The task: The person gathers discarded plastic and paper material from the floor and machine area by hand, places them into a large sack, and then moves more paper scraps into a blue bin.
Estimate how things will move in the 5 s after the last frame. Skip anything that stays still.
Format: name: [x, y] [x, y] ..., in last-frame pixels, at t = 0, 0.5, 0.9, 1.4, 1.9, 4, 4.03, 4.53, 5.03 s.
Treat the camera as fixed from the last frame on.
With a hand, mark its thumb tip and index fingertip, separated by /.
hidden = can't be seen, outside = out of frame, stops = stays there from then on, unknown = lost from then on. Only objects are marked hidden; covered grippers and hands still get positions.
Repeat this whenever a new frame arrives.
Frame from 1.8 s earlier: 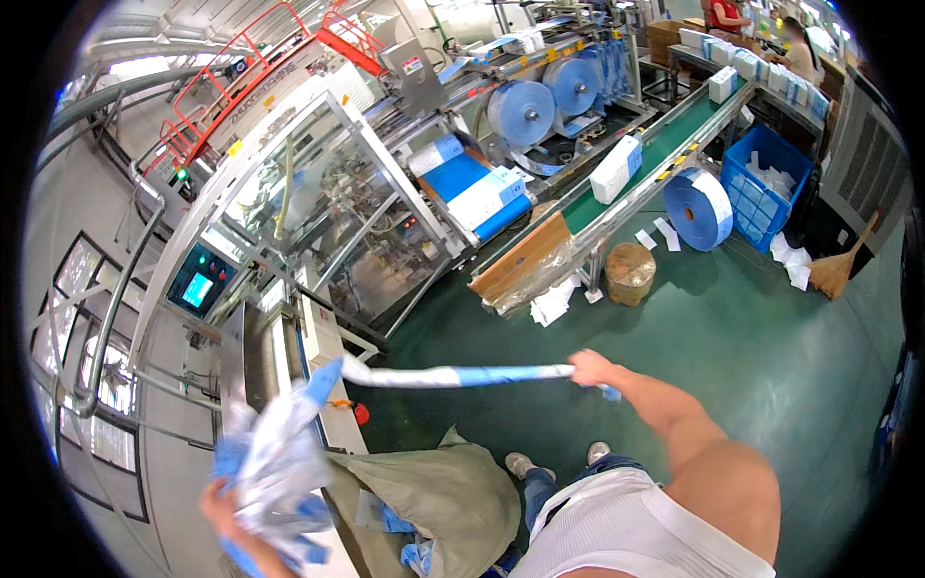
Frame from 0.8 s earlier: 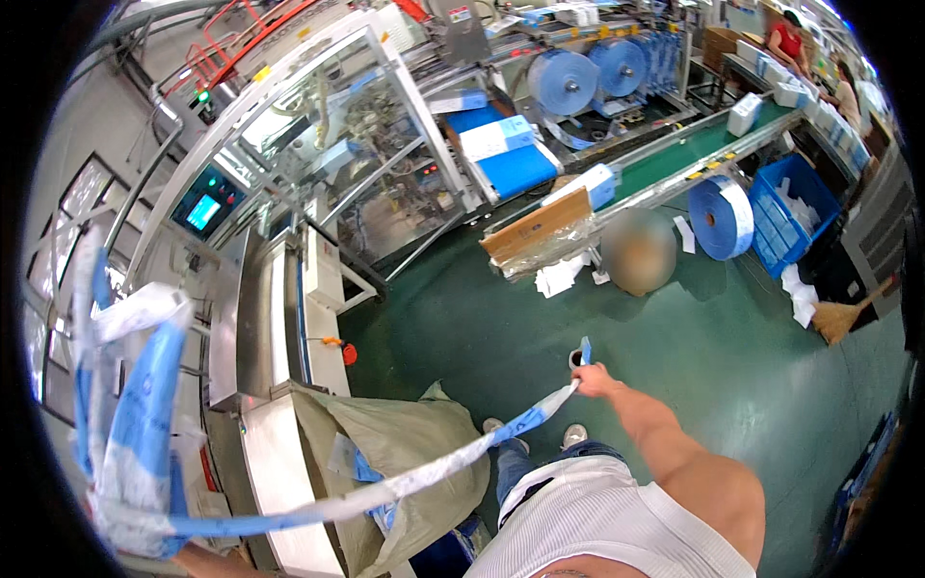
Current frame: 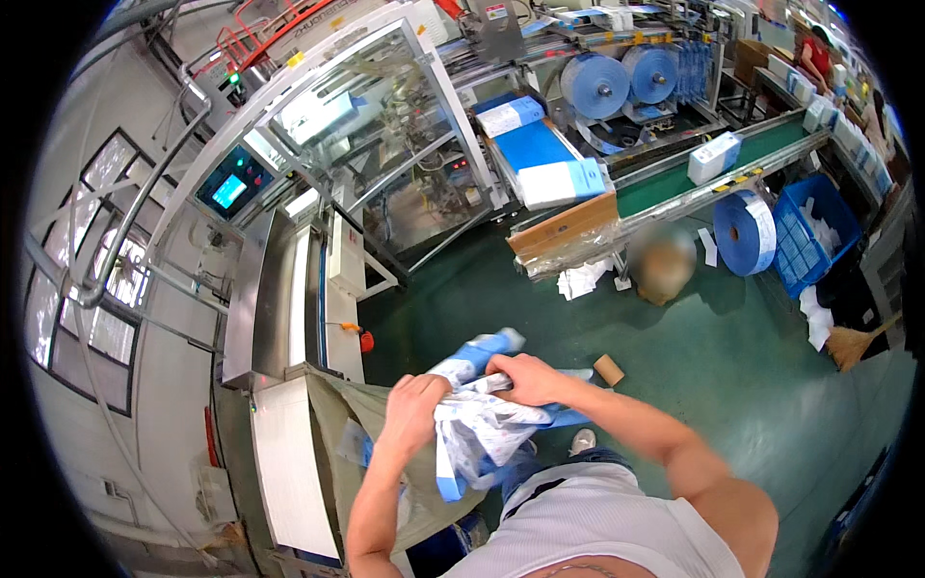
blue and white plastic film strip: [480, 419] [191, 394] [369, 462] [451, 476] [251, 482] [377, 455] stops
left hand: [445, 399]/[442, 392] [116, 461]/[105, 439] [375, 427]/[373, 424] [407, 486]/[404, 483] [240, 517]/[235, 512] [383, 478]/[382, 478] [382, 476]/[382, 475] [450, 364]/[449, 362] [484, 314]/[480, 309]
right hand: [496, 396]/[494, 373] [598, 413]/[597, 401] [525, 352]/[529, 338] [452, 435]/[445, 419] [412, 473]/[395, 471] [443, 438]/[433, 433] [452, 432]/[444, 427] [584, 367]/[590, 367] [571, 321]/[573, 314]

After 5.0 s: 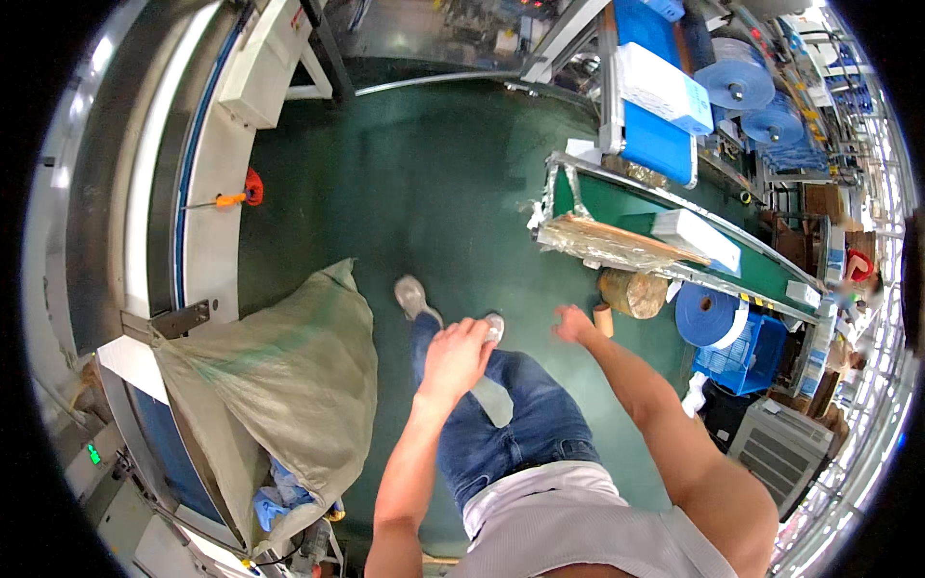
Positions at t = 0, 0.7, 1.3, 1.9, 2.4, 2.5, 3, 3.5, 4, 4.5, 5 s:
large bunch of white paper sheets: [562, 218] [562, 218] [562, 218] [562, 218] [573, 222] [571, 224] [538, 192] [535, 180] [535, 180] [537, 185] [525, 167]
left hand: [490, 347]/[486, 329] [324, 183]/[322, 171] [475, 96]/[482, 92] [481, 93]/[490, 92] [463, 100]/[470, 99] [466, 102]/[475, 101] [504, 121]/[516, 118] [489, 98]/[503, 96] [506, 96]/[523, 95] [521, 167]/[541, 165] [522, 159]/[533, 160]
right hand: [551, 332]/[554, 316] [427, 174]/[432, 166] [542, 139]/[558, 151] [563, 161]/[570, 162] [585, 195]/[595, 211] [578, 194]/[589, 210] [518, 167]/[532, 168] [591, 191]/[600, 206] [561, 181]/[574, 191] [534, 212]/[551, 228] [520, 154]/[534, 163]

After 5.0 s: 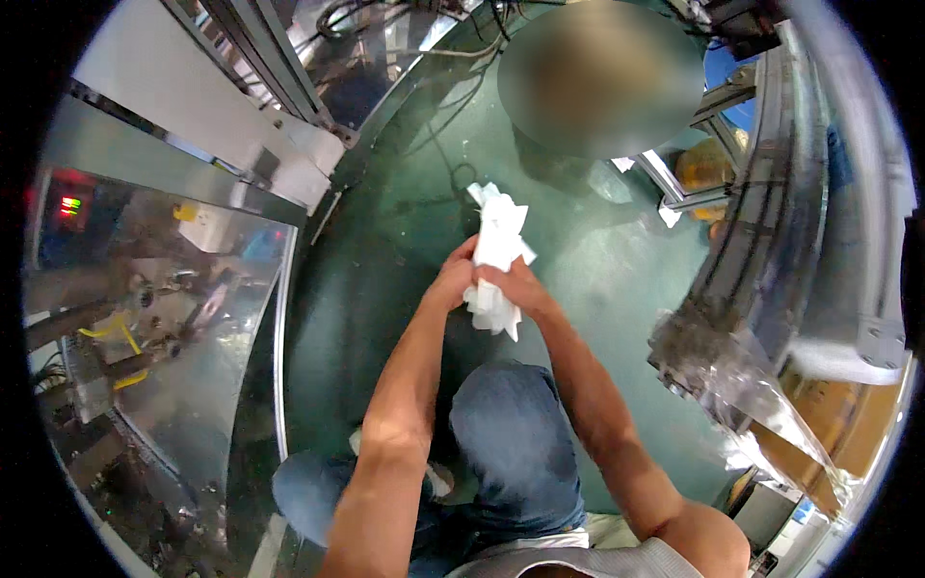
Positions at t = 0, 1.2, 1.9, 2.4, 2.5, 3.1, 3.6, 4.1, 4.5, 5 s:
large bunch of white paper sheets: [497, 257] [851, 448] [896, 319] [892, 182] [882, 143] [790, 68] hidden hidden hidden hidden
few white paper slips: hidden [729, 93] [729, 93] [729, 93] [729, 93] [729, 93] [729, 93] [678, 104] [703, 113] [740, 169]
left hand: [484, 264]/[489, 234] outside [816, 353]/[807, 362] [857, 174]/[850, 171] [845, 183]/[835, 179] [807, 95]/[798, 75] [741, 112]/[734, 115] [693, 119]/[684, 104] [706, 118]/[701, 102] [745, 180]/[737, 177]
right hand: [479, 272]/[498, 237] [850, 485]/[866, 445] [899, 328]/[900, 313] [895, 191]/[895, 180] unknown

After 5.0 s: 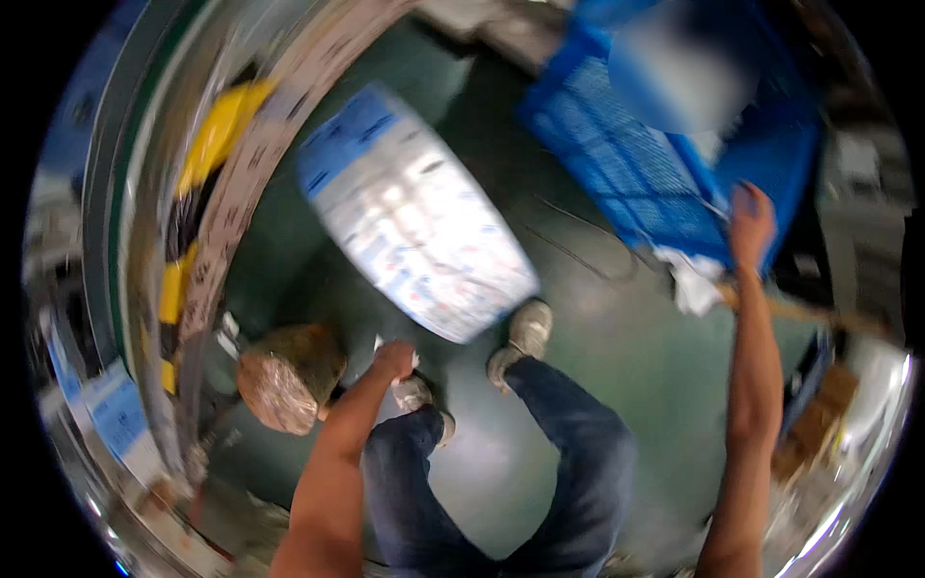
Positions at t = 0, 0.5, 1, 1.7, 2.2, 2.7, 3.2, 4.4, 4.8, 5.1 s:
few white paper slips: [396, 351] [458, 428] [704, 97] hidden hidden hidden hidden hidden hidden hidden
crumpled white paper sheets: [692, 282] [692, 282] [692, 282] [686, 226] [688, 218] [693, 232] [761, 220] hidden hidden hidden
left hand: [402, 367]/[400, 356] [470, 431]/[452, 412] [718, 188]/[693, 147] [706, 214]/[682, 203] [706, 215]/[682, 211] [710, 218]/[685, 217] [703, 212]/[680, 213] [709, 227]/[695, 228] [700, 229]/[686, 222] [688, 163]/[673, 159]
right hand: [729, 193]/[735, 181] [658, 359]/[672, 341] [667, 279]/[675, 294] [679, 240]/[696, 235] [647, 229]/[663, 205] [673, 239]/[694, 236] [731, 231]/[735, 230] [667, 266]/[672, 263] [762, 181]/[769, 168] [691, 139]/[682, 126]

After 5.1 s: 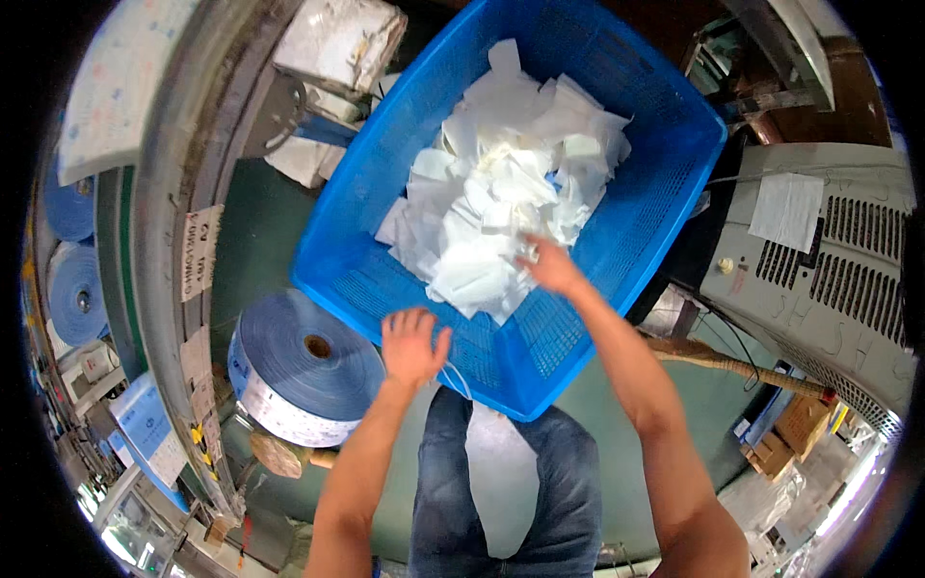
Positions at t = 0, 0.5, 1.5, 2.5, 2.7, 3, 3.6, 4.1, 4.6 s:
blue and white tissue package: [554, 179] [554, 179] [577, 177] [570, 231] [576, 240] [571, 370] outside outside outside
left hand: [454, 337]/[441, 333] [433, 339]/[416, 356] [438, 336]/[426, 350] [432, 277]/[440, 302] [453, 278]/[462, 282] [537, 441]/[529, 436] outside/[449, 577] outside outside
right hand: [517, 263]/[522, 237] [406, 252]/[399, 247] [544, 182]/[546, 174] [571, 211]/[568, 166] [612, 213]/[600, 181] [598, 317]/[583, 262] outside outside outside

